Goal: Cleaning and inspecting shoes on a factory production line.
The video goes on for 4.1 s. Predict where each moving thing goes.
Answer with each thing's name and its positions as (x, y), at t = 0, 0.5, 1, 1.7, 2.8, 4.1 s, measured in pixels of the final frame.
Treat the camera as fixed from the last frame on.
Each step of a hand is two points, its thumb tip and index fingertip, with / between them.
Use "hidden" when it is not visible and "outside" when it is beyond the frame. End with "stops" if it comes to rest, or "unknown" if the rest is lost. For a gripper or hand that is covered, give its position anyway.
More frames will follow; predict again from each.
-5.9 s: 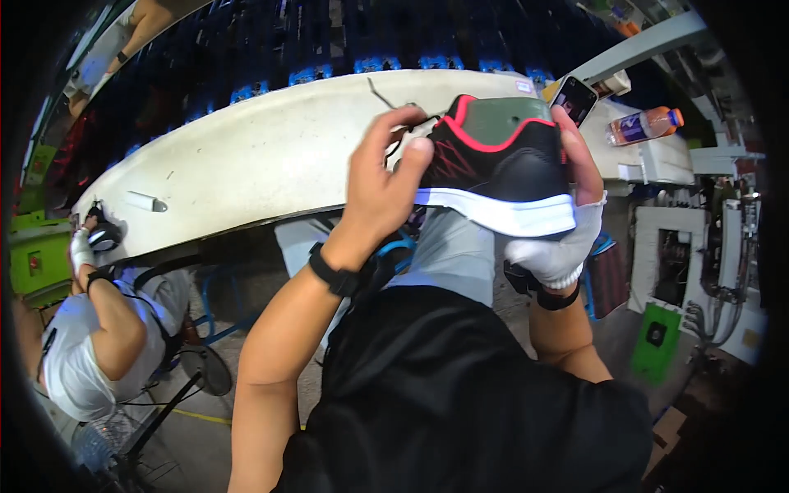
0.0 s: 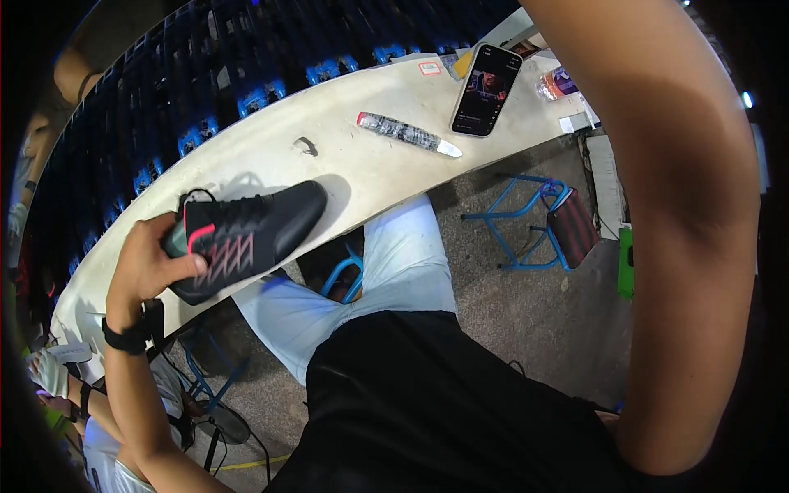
black and red sneaker upper: (240, 240) (208, 217) (340, 260) (290, 297) (328, 288) (260, 297)
white and black shoe sole: hidden hidden hidden (545, 185) (370, 349) (276, 337)
left hand: (205, 261)/(184, 230) (291, 213)/(312, 159) (361, 296)/(321, 287) (283, 327)/(217, 316) (361, 376)/(307, 367) (261, 384)/(206, 328)

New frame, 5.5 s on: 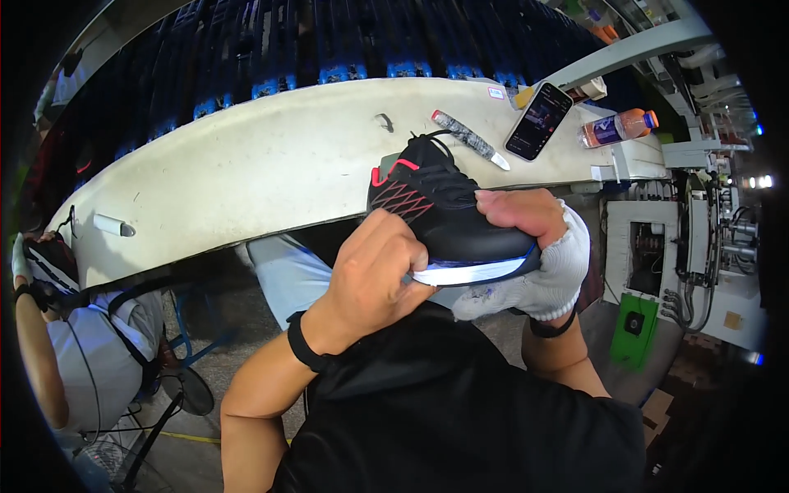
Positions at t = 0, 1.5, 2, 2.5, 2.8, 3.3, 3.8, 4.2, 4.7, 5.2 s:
black and red sneaker upper: (441, 210) (317, 134) (286, 130) (350, 117) (396, 118) (481, 145) (407, 179) (345, 224) (321, 226) (301, 240)
white and black shoe sole: (469, 271) (409, 101) (377, 100) (403, 109) (445, 111) (501, 135) (439, 229) (353, 294) (325, 296) (317, 306)
left hand: (435, 271)/(416, 262) (313, 207)/(304, 88) (290, 196)/(276, 81) (341, 150)/(327, 60) (385, 147)/(374, 64) (440, 174)/(448, 101) (360, 240)/(443, 136) (390, 341)/(337, 214) (328, 302)/(307, 231) (322, 317)/(283, 246)
right hand: (454, 298)/(495, 217) (365, 133)/(388, 55) (366, 86)/(369, 34) (405, 58)/(389, 30) (481, 61)/(428, 25) (517, 107)/(492, 78) (420, 241)/(474, 186) (365, 254)/(374, 239) (348, 279)/(362, 250) (322, 278)/(307, 171)

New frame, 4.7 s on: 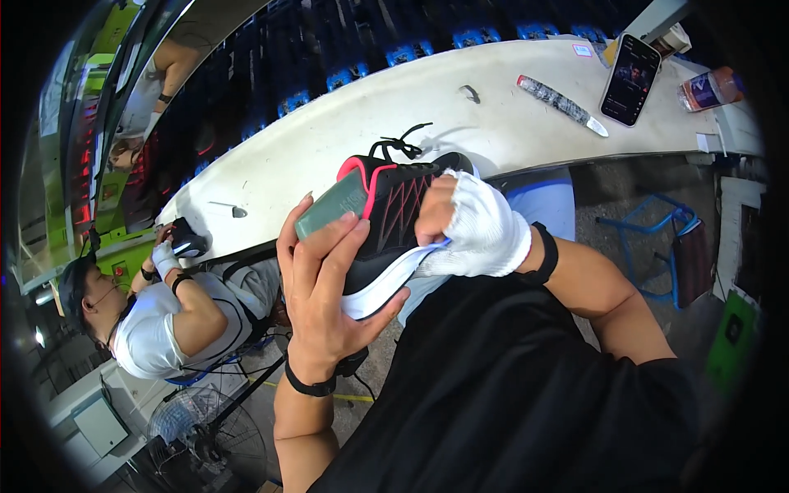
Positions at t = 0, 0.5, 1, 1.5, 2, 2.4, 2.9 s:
black and red sneaker upper: (385, 216) (370, 228) (384, 225) (408, 209) (504, 204) (550, 193) hidden
white and black shoe sole: (388, 281) (385, 288) (402, 267) (429, 243) (501, 282) (547, 263) (614, 13)
left hand: (396, 285)/(364, 225) (392, 297)/(350, 236) (396, 302)/(342, 236) (413, 284)/(363, 219) (435, 304)/(388, 143) (392, 161)/(376, 136) (388, 167)/(376, 148)
right hand: (417, 264)/(425, 238) (391, 263)/(376, 161) (410, 169)/(408, 165) (514, 135)/(481, 126) (470, 324)/(535, 184) (530, 305)/(616, 169) (661, 69)/(659, 25)

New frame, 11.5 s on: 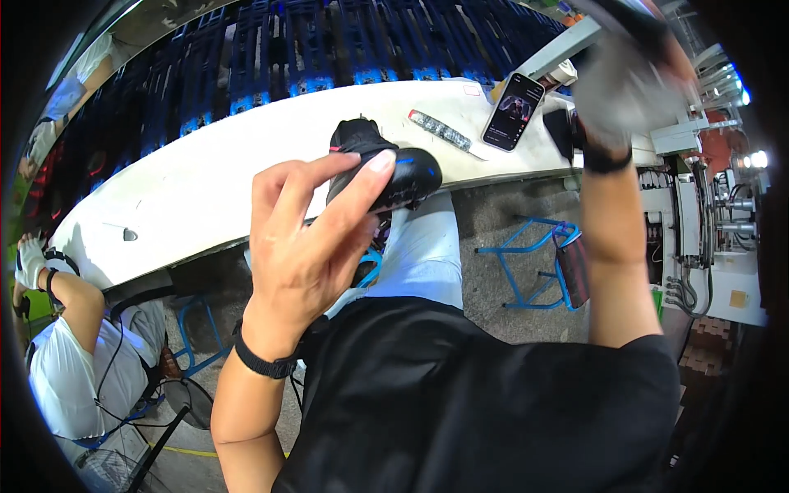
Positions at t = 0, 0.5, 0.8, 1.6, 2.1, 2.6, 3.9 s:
black and red sneaker upper: (382, 170) (337, 176) (344, 185) (343, 197) (352, 206) (371, 163) (288, 220)
white and black shoe sole: (629, 31) (400, 244) (361, 255) (372, 257) (371, 272) hidden (304, 251)
left hand: (351, 216)/(378, 165) (303, 228)/(284, 219) (345, 285)/(312, 249) (364, 284)/(317, 261) (360, 276)/(313, 267) (402, 227)/(365, 210) (262, 284)/(238, 229)
right hand: (629, 46)/(614, 19) (425, 270)/(428, 231) (381, 282)/(393, 241) (381, 278)/(409, 235) (380, 272)/(411, 247) (408, 213)/(397, 187) (349, 240)/(358, 215)

